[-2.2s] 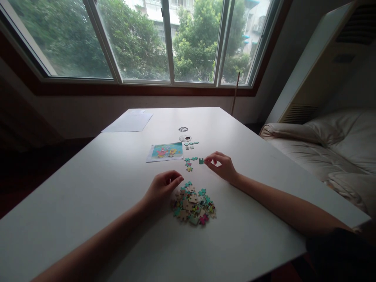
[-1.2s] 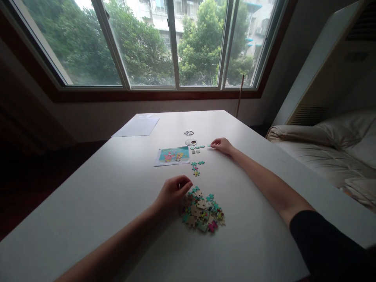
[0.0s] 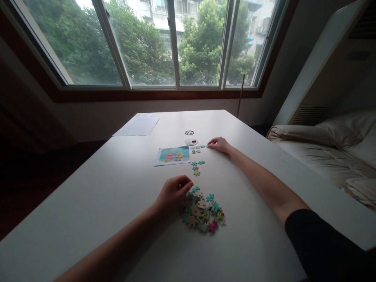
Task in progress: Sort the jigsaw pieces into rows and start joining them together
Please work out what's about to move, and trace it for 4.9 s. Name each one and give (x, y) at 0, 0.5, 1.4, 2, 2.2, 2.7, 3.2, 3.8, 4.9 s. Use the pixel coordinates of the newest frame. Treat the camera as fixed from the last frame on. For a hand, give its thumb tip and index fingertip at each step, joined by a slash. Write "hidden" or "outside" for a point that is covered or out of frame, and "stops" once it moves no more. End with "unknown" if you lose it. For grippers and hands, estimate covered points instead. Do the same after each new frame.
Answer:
dark teal and pink jigsaw piece: hidden hidden (203, 191) (204, 184) (203, 189) (202, 186) (200, 184) (207, 171) (200, 187)
left hand: (192, 184)/(192, 189) (190, 182)/(189, 187) (191, 189)/(202, 187) (194, 189)/(202, 190) (198, 186)/(199, 188) (199, 186)/(198, 189) (199, 183)/(197, 186) (195, 182)/(194, 185) (199, 184)/(198, 187)
right hand: (209, 147)/(209, 145) (204, 185)/(202, 184) (206, 197)/(205, 195) (207, 181)/(206, 182) (205, 185)/(203, 188) (206, 183)/(204, 182) (206, 187)/(205, 184) (213, 173)/(212, 173) (204, 189)/(203, 186)

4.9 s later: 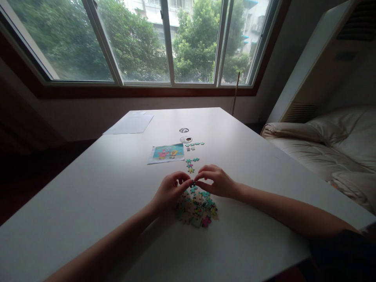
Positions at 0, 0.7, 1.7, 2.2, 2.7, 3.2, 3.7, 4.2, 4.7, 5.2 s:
dark teal and pink jigsaw piece: (193, 183) (200, 163) (196, 164) stops
yellow multicoloured jigsaw piece: hidden hidden hidden hidden hidden hidden (211, 205) (202, 184) (197, 182) (198, 184)
left hand: (192, 180)/(191, 184) (184, 180)/(184, 182) (183, 180)/(184, 183) (183, 180)/(184, 183) (183, 180)/(184, 183) (185, 186)/(189, 187) (190, 193)/(197, 189) (197, 188)/(198, 191) (194, 183)/(194, 186) (195, 184)/(195, 188)
right hand: (197, 185)/(196, 182) (206, 165)/(204, 163) (200, 164)/(200, 164) (199, 164)/(198, 164) (200, 164)/(199, 164) (211, 198)/(205, 193) (218, 212)/(212, 207) (204, 185)/(201, 179) (206, 182)/(204, 178) (205, 185)/(204, 184)

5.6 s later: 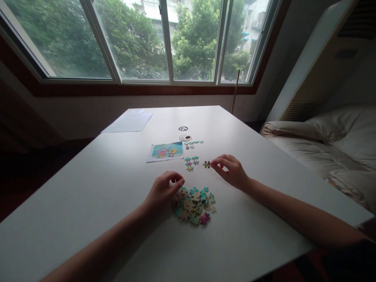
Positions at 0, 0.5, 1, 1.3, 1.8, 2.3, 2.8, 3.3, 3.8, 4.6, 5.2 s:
yellow multicoloured jigsaw piece: (207, 164) (202, 166) (197, 167) stops
teal green jigsaw piece: hidden hidden hidden hidden (203, 190) (201, 182) (193, 188) (192, 181) (195, 181) (204, 160) (202, 157)
left hand: (182, 181)/(182, 184) (182, 181)/(182, 185) (182, 181)/(183, 184) (183, 181)/(182, 185) (183, 181)/(183, 185) (185, 183)/(185, 186) (190, 187)/(191, 190) (188, 182)/(187, 185) stops
right hand: (213, 166)/(212, 165) (208, 167)/(207, 168) (201, 167)/(200, 167) (201, 167)/(200, 166) (208, 192)/(204, 190) (206, 183)/(205, 183) (198, 188)/(197, 184) (200, 182)/(200, 179) (202, 180)/(201, 180) (211, 159)/(210, 159) (206, 157)/(206, 156)

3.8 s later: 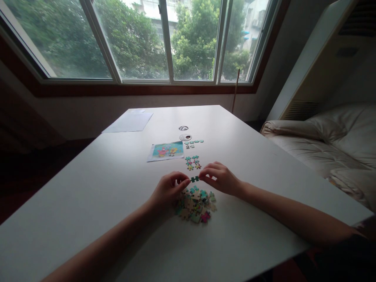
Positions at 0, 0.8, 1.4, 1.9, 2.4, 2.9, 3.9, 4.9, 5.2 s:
teal green jigsaw piece: (195, 179) (204, 158) (202, 156) stops
green patterned jigsaw piece: hidden hidden hidden hidden (211, 196) (207, 188) (193, 180) (205, 163) (204, 153)
right hand: (202, 178)/(201, 178) (211, 158)/(210, 158) (206, 156)/(206, 155) (211, 158)/(209, 158) (216, 203)/(208, 193) (209, 188)/(207, 186) (197, 187)/(196, 177) (209, 168)/(208, 161) (208, 158)/(207, 152)

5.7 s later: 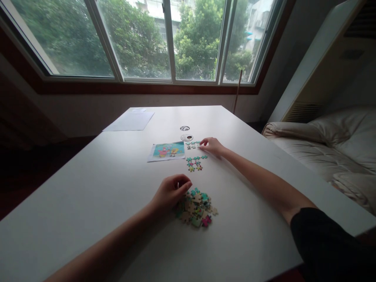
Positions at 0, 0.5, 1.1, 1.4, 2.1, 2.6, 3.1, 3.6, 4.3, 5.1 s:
turquoise jigsaw piece: (204, 197) (204, 197) (204, 197) (204, 197) (199, 187) (194, 183) (194, 182) (206, 166) (210, 156) (211, 157)
right hand: (200, 148)/(200, 146) (199, 148)/(199, 146) (208, 186)/(202, 186) (212, 201)/(203, 196) (203, 190)/(204, 188) (203, 185)/(206, 184) (201, 184)/(201, 183) (212, 168)/(211, 168) (214, 156)/(214, 156) (215, 157)/(214, 157)

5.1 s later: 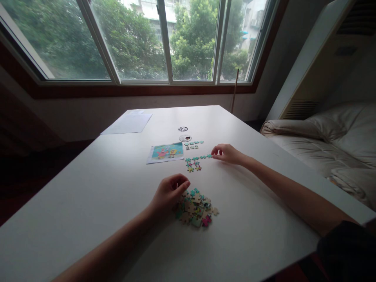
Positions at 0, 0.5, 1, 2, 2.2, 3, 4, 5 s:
green jigsaw piece with beige back: (215, 211) (214, 209) (213, 191) (194, 182) (194, 182) (205, 167) stops
left hand: (189, 183)/(188, 187) (189, 183)/(187, 188) (189, 183)/(187, 187) (191, 182)/(188, 187) (192, 183)/(190, 188) (189, 182)/(187, 187) (189, 182)/(188, 187) (191, 193)/(196, 193)
right hand: (213, 157)/(213, 157) (218, 218)/(214, 207) (218, 193)/(220, 193) (202, 185)/(201, 181) (202, 184)/(201, 183) (212, 167)/(211, 168) (211, 166)/(209, 165) (212, 205)/(206, 198)

